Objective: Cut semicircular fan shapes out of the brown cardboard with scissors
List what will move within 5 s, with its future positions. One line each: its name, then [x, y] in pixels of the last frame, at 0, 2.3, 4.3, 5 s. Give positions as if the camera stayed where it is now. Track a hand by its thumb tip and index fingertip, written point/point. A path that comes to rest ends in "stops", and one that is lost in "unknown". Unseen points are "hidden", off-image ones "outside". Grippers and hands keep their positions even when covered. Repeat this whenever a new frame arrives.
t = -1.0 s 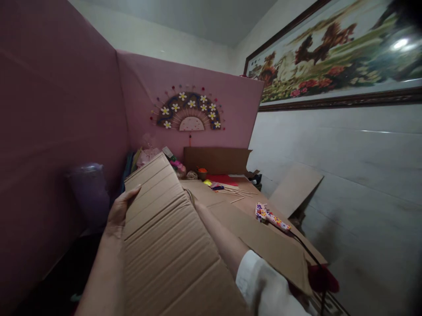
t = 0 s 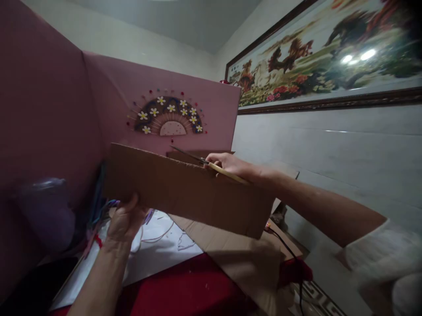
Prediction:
long brown cardboard strip: [185, 190] [207, 166] stops
creased brown cardboard strip: [234, 255] [234, 255] [167, 206] [160, 208]
gold-handled scissors: [208, 164] hidden hidden [205, 209]
left hand: [137, 190]/[134, 181] [191, 170]/[191, 165] [155, 193]/[148, 192] [146, 200]/[142, 199]

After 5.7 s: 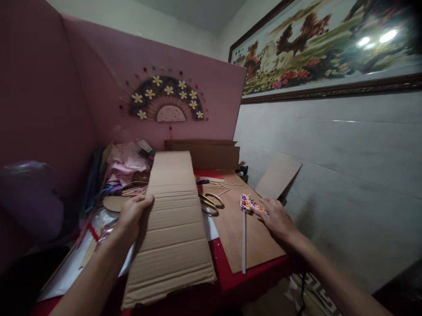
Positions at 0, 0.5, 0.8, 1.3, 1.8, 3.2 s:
creased brown cardboard strip: [173, 215] [184, 211] [187, 204] [193, 215] [202, 206] [159, 192]
rounded cardboard cutout: [115, 204] [115, 204] [115, 204] [115, 204] [125, 203] [168, 207]
left hand: [158, 198]/[152, 200] [166, 200]/[160, 201] [165, 198]/[163, 195] [175, 207]/[174, 200] [132, 210]/[142, 201] [163, 201]/[173, 199]
right hand: [256, 209]/[253, 201] [210, 229]/[210, 216] [211, 228]/[213, 216] [215, 241]/[216, 229] [225, 239]/[227, 225] [181, 207]/[183, 196]

